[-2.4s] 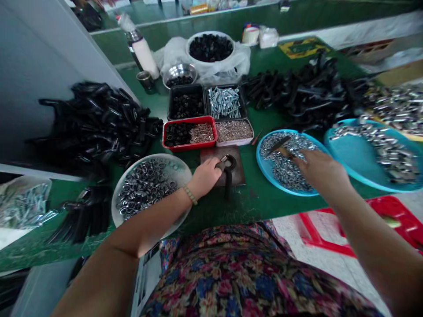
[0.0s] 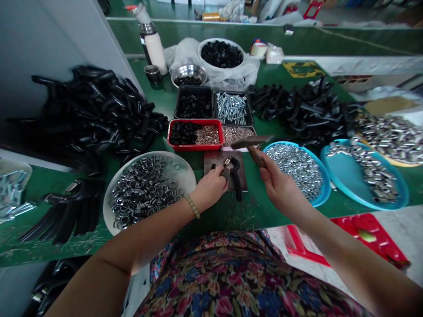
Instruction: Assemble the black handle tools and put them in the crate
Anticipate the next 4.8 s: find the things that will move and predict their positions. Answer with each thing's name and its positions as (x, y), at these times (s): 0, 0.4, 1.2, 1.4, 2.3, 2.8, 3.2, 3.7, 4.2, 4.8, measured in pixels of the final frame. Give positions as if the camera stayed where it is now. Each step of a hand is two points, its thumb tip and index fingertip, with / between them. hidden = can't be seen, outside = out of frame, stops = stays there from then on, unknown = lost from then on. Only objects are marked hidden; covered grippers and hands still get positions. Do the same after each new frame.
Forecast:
wooden-handled hammer: (256, 156) (249, 164) (306, 166) (318, 167) (334, 176) (313, 176) (314, 159) (306, 157) stops
small red-handled screwdriver: (261, 148) (261, 148) (261, 148) (261, 148) (261, 148) (261, 148) (258, 152) (254, 159) (250, 167) (239, 168)
left hand: (226, 182)/(227, 177) (225, 185)/(224, 182) (240, 128)/(237, 130) (241, 151)/(240, 151) (232, 170)/(228, 169) (229, 173)/(226, 173) (228, 167)/(226, 166) (225, 170)/(226, 169) stops
right hand: (258, 169)/(253, 152) (255, 173)/(249, 158) (274, 179)/(271, 163) (277, 181)/(273, 166) (277, 186)/(272, 172) (278, 186)/(274, 172) (288, 164)/(286, 157) (257, 152)/(259, 154) (249, 164)/(247, 165) (247, 156)/(248, 162)

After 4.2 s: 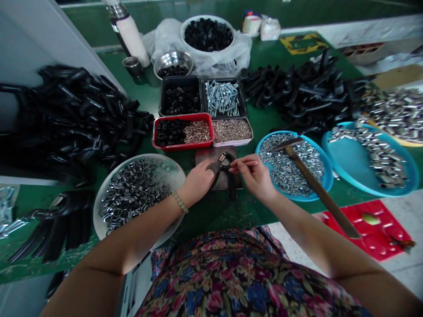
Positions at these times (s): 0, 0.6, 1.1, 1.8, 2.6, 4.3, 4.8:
wooden-handled hammer: (301, 165) (301, 165) (301, 165) (295, 165) (279, 160) (293, 167) (293, 167)
black two-handled tool: (225, 169) (225, 169) (228, 170) (223, 172) (220, 173) (229, 179) (23, 228)
small red-handled screwdriver: (243, 164) (233, 164) (251, 164) stops
left hand: (216, 172)/(219, 167) (217, 173)/(218, 167) (223, 167)/(222, 162) (217, 189)/(218, 172) (193, 153)/(190, 150) (218, 202)/(220, 196) (15, 240)/outside
right hand: (240, 163)/(239, 164) (239, 153)/(242, 159) (250, 174)/(243, 163) (283, 169)/(283, 155) (277, 167)/(277, 151) (239, 193)/(235, 186) (219, 167)/(215, 162)

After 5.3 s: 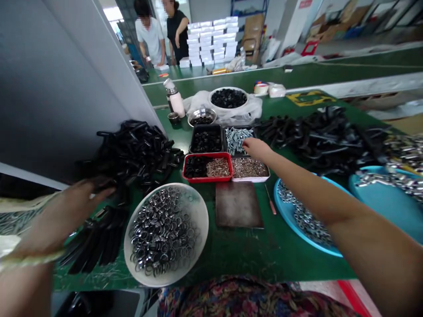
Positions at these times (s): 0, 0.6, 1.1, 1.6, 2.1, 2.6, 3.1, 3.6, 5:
silver bolt: hidden hidden (241, 153) (234, 199) (232, 222) (232, 213) (262, 212) (338, 226) (260, 220)
small black knob: hidden hidden (218, 171) (236, 198) (240, 225) (239, 221) (288, 226) (348, 232) (268, 227)
left hand: (121, 187)/(122, 193) (218, 145)/(220, 142) (216, 171)/(215, 168) (244, 212)/(238, 192) (239, 227)/(239, 219) (191, 205)/(190, 205) (268, 223)/(261, 206) (302, 204)/(301, 211) (256, 215)/(266, 212)
right hand: (246, 147)/(245, 148) (247, 152)/(245, 151) (237, 157)/(234, 156) (240, 207)/(236, 202) (243, 210)/(246, 223) (238, 222)/(236, 216) (275, 236)/(263, 222) (351, 237)/(350, 227) (269, 226)/(264, 219)

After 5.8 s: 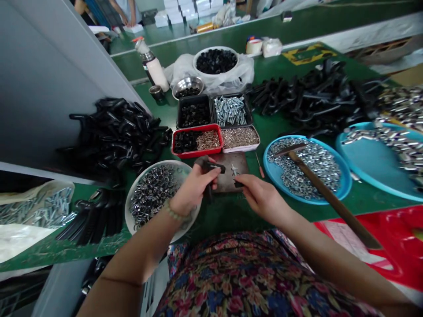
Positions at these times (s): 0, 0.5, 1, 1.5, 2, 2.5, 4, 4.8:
wooden-handled hammer: (305, 168) (305, 168) (305, 168) (305, 168) (305, 168) (305, 168) (269, 156) (305, 169)
black tool body with handle: (209, 170) (224, 184) (226, 190) (210, 170) (226, 173) (228, 172) (226, 171) (229, 161)
silver bolt: (233, 171) (236, 191) hidden hidden hidden hidden hidden hidden
small black knob: (238, 183) (241, 196) (246, 200) hidden hidden hidden hidden hidden
left hand: (222, 168)/(214, 161) (238, 192)/(232, 182) (243, 199)/(234, 184) (220, 175)/(219, 166) (226, 181)/(231, 170) (227, 181)/(226, 163) (228, 180)/(229, 167) (242, 157)/(230, 150)
right hand: (243, 190)/(231, 182) (250, 207)/(236, 203) (248, 200)/(246, 190) (225, 170)/(226, 167) (207, 135)/(207, 133) (235, 163)/(233, 165) (265, 162)/(262, 156) (353, 177)/(347, 173)

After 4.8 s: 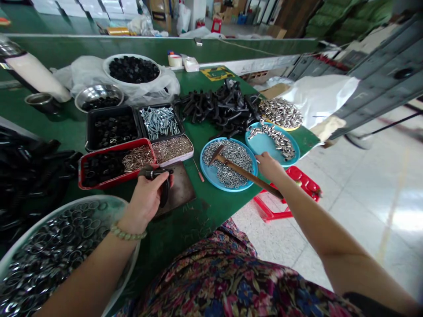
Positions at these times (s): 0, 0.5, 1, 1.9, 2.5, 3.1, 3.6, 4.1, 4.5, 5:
black tool body with handle: (159, 180) (160, 188) (154, 196) (165, 186) (158, 195) (156, 209) (160, 209) (159, 199) stops
black lever handle: hidden hidden hidden hidden (227, 104) (202, 209) (181, 212) (159, 184) stops
shiny metal sleeve: hidden (245, 153) (171, 179) (161, 173) (147, 178) (160, 196) (157, 194) (172, 188) stops
left hand: (170, 173)/(159, 166) (170, 186)/(160, 178) (156, 187)/(150, 182) (176, 187)/(176, 185) (151, 183)/(153, 189) (163, 204)/(156, 209) (159, 198)/(159, 202) (144, 180)/(146, 181) (134, 156)/(137, 157) (147, 170)/(148, 166)
right hand: (258, 162)/(255, 160) (241, 162)/(243, 155) (176, 185)/(170, 182) (173, 173)/(164, 168) (221, 108)/(215, 109) (155, 190)/(171, 201) (158, 181)/(163, 196) (141, 153)/(141, 155) (164, 170)/(164, 171) (179, 180)/(178, 183)

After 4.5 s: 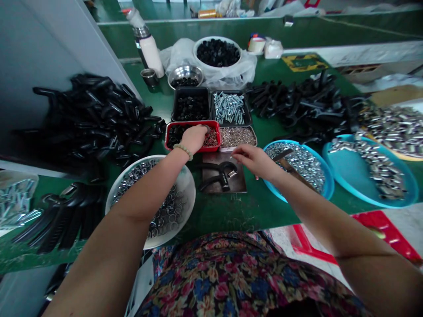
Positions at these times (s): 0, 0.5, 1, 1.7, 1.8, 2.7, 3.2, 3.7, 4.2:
wooden-handled hammer: (293, 173) (293, 173) (293, 173) (260, 169) (258, 166) hidden hidden (296, 169) (296, 169)
black tool body with handle: (217, 179) (217, 179) (223, 179) (224, 180) (224, 178) (226, 177) (228, 176) stops
black lever handle: (219, 166) (219, 166) (226, 165) (223, 168) (224, 166) (222, 167) (218, 175) (218, 175) (225, 167)
shiny metal sleeve: (232, 173) (232, 173) (231, 173) (232, 172) (232, 171) (231, 168) (229, 167) (229, 167) (226, 164)
left hand: (205, 134)/(205, 135) (218, 149)/(219, 147) (220, 167)/(225, 156) (219, 183)/(222, 172) (219, 183)/(223, 172) (220, 175)/(215, 179) (235, 131)/(232, 135) (227, 155)/(227, 155) (223, 173)/(220, 175)
right hand: (233, 154)/(231, 155) (239, 169)/(236, 171) (237, 173)/(231, 170) (258, 173)/(254, 166) (255, 172)/(251, 166) (250, 145)/(249, 142) (240, 132)/(240, 133) (245, 157)/(241, 156) (266, 159)/(262, 159)

